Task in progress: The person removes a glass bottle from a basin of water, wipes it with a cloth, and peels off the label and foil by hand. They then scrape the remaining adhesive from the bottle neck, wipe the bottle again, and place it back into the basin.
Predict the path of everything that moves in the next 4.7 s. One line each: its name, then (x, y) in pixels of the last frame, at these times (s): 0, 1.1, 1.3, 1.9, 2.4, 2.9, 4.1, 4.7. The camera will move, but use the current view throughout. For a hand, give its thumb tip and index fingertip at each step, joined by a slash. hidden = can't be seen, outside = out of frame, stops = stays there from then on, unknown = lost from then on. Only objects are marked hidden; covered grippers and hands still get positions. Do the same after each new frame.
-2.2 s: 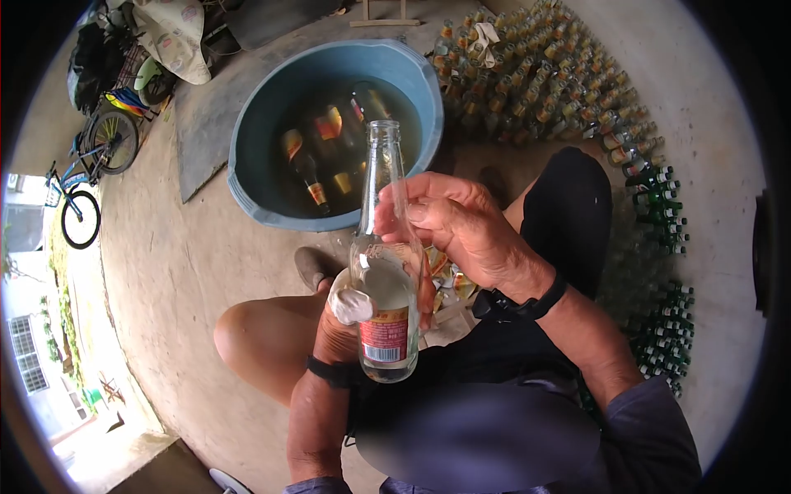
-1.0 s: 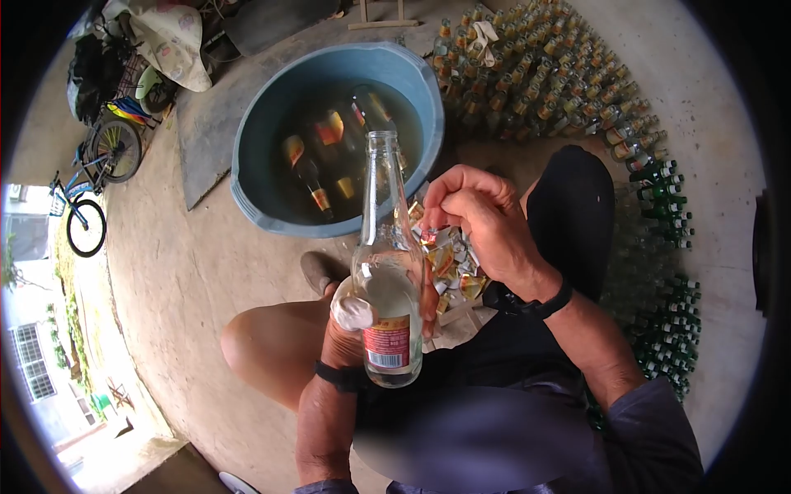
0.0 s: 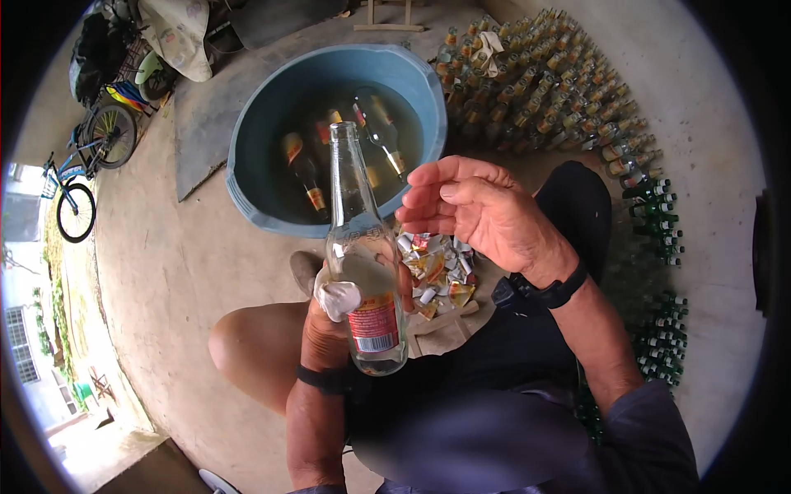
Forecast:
clear glass bottle with red label: (366, 267) (342, 241) (334, 238) (340, 233) (356, 235) (363, 234) (368, 233) (358, 236)
white cloth: (337, 298) (340, 255) (338, 251) (348, 249) (363, 249) (365, 257) (365, 259) (332, 266)
left hand: (361, 274)/(393, 268) (346, 241)/(354, 230) (347, 240)/(351, 232) (358, 233)/(351, 232) (368, 237)/(366, 232) (384, 244)/(379, 232) (385, 242)/(387, 232) (339, 238)/(393, 232)
right hand: (451, 183)/(421, 182) (383, 144)/(379, 143) (365, 151)/(360, 146) (319, 162)/(333, 168) (300, 142)/(295, 149) (331, 140)/(330, 152) (352, 151)/(347, 161) (348, 149)/(347, 158)

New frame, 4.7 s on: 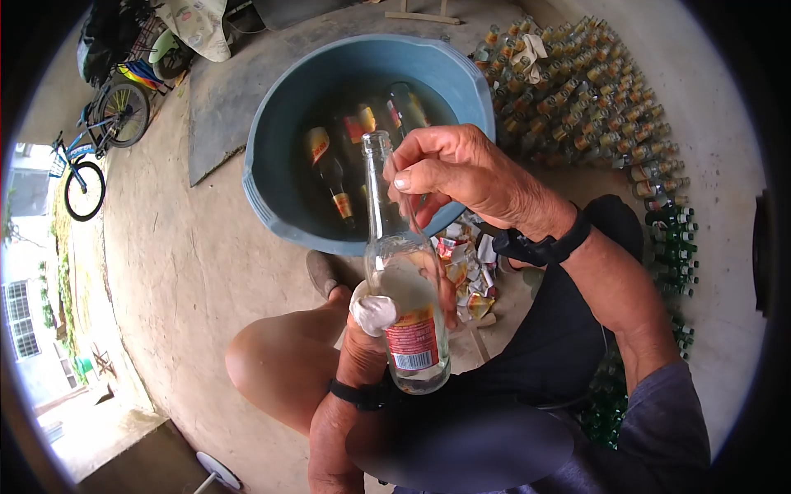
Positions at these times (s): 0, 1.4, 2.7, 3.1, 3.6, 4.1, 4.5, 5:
clear glass bottle with red label: (403, 279) (408, 275) (378, 269) (325, 243) (329, 233) (341, 247) (341, 255) (343, 243)
white cloth: (372, 311) (376, 308) (348, 296) (332, 275) (304, 261) (245, 206) (274, 198) (255, 192)
left hand: (383, 284)/(440, 273) (358, 279)/(444, 276) (341, 283)/(407, 238) (342, 254)/(324, 210) (288, 238)/(302, 186) (213, 185)/(238, 181) (202, 165)/(232, 158) (216, 155)/(246, 152)
right hand: (401, 179)/(396, 185) (408, 188)/(409, 192) (408, 216)/(422, 225) (394, 326)/(390, 239) (402, 307)/(395, 227) (412, 300)/(408, 237) (424, 332)/(383, 272) (433, 324)/(395, 272)

